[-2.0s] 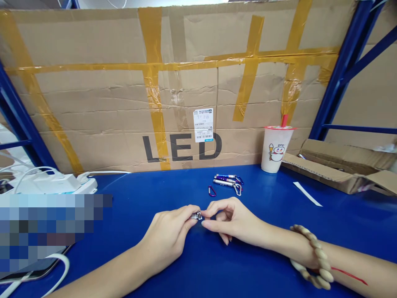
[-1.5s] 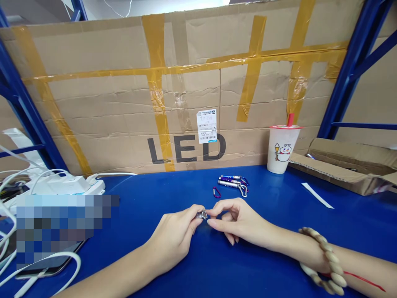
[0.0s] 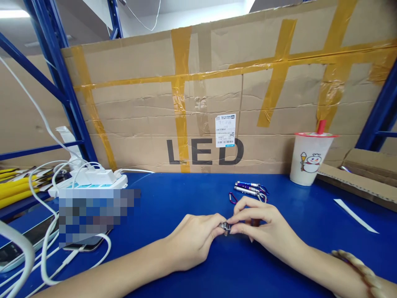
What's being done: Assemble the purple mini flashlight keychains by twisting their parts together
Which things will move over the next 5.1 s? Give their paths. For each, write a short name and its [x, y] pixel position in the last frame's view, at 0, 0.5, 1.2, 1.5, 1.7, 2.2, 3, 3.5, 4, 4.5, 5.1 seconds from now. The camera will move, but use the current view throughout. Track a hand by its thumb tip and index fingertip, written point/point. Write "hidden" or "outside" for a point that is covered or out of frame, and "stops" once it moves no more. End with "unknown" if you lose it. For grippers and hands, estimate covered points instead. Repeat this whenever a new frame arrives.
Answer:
purple mini flashlight with metal ring: [224, 226] [221, 229] [218, 229] [217, 227] [217, 225] [222, 223] [222, 234] [221, 222] [217, 219] [209, 210] [211, 213]
left hand: [221, 227]/[224, 233] [222, 231]/[224, 234] [221, 233]/[223, 232] [222, 230]/[222, 230] [222, 228]/[224, 227] [222, 226]/[228, 227] [224, 236]/[225, 241] [222, 225]/[228, 224] [221, 221]/[223, 219] [214, 212]/[216, 208] [215, 214]/[218, 211]
right hand: [230, 228]/[227, 226] [226, 231]/[229, 230] [224, 232]/[230, 235] [224, 227]/[230, 232] [224, 229]/[230, 231] [227, 228]/[233, 230] [227, 233]/[239, 256] [224, 221]/[235, 243] [223, 217]/[232, 231] [229, 216]/[222, 213] [227, 221]/[221, 214]

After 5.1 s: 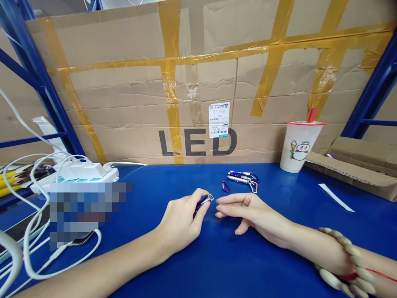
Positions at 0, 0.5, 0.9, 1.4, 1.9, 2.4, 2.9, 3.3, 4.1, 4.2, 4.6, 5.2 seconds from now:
right hand: [219, 208]/[213, 202] [220, 211]/[215, 206] [219, 211]/[213, 204] [219, 211]/[214, 205] [220, 213]/[215, 208] [220, 217]/[215, 209] [220, 216]/[214, 208] [220, 217]/[214, 210] [219, 212]/[212, 205] stops

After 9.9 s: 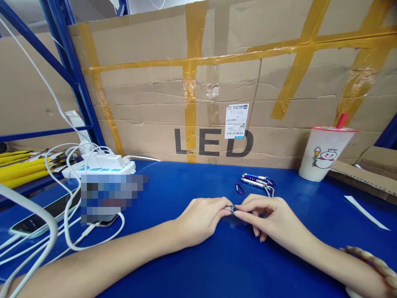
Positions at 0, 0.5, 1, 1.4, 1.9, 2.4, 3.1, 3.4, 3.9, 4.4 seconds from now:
left hand: [229, 209]/[231, 214] [231, 215]/[232, 217] [232, 213]/[229, 214] [234, 212]/[237, 209] [234, 212]/[236, 209] [233, 209]/[233, 206] [233, 210]/[234, 208] [232, 209]/[234, 207] [230, 208]/[234, 208] [231, 214]/[233, 218]
right hand: [235, 218]/[234, 216] [234, 218]/[237, 221] [234, 208]/[237, 220] [234, 208]/[240, 222] [236, 202]/[236, 214] [235, 206]/[233, 207] [236, 207]/[235, 212] [236, 206]/[234, 211] [235, 205]/[235, 209] [238, 220]/[242, 219]

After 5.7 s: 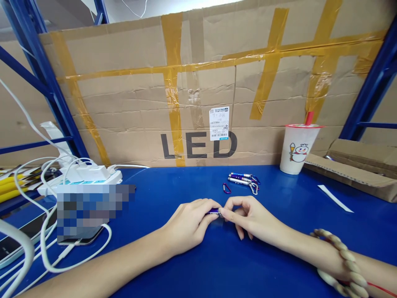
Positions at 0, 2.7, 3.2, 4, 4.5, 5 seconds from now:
purple mini flashlight with metal ring: [215, 212] [205, 202] [213, 209] [212, 215] [212, 211] [213, 212]
right hand: [218, 212]/[225, 220] [207, 198]/[221, 205] [217, 211]/[219, 210] [215, 221]/[225, 222] [214, 211]/[224, 217] [216, 210]/[224, 217]

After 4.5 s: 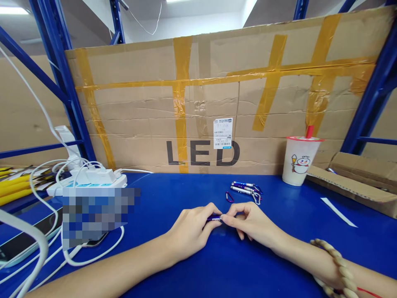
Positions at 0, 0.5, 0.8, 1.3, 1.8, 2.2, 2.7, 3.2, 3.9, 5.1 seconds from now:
left hand: [219, 220]/[220, 219] [221, 222]/[224, 219] [221, 222]/[225, 217] [215, 215]/[219, 217] [218, 223]/[220, 225] [220, 227]/[222, 227] [220, 228]/[220, 227] [220, 226]/[218, 225] [221, 223]/[221, 221] [218, 221]/[221, 223]
right hand: [218, 219]/[227, 226] [220, 218]/[227, 225] [220, 216]/[227, 223] [223, 217]/[220, 212] [224, 224]/[226, 227] [222, 225]/[228, 232] [223, 225]/[231, 231] [222, 224]/[230, 229] [220, 223]/[228, 227] [222, 220]/[230, 226]

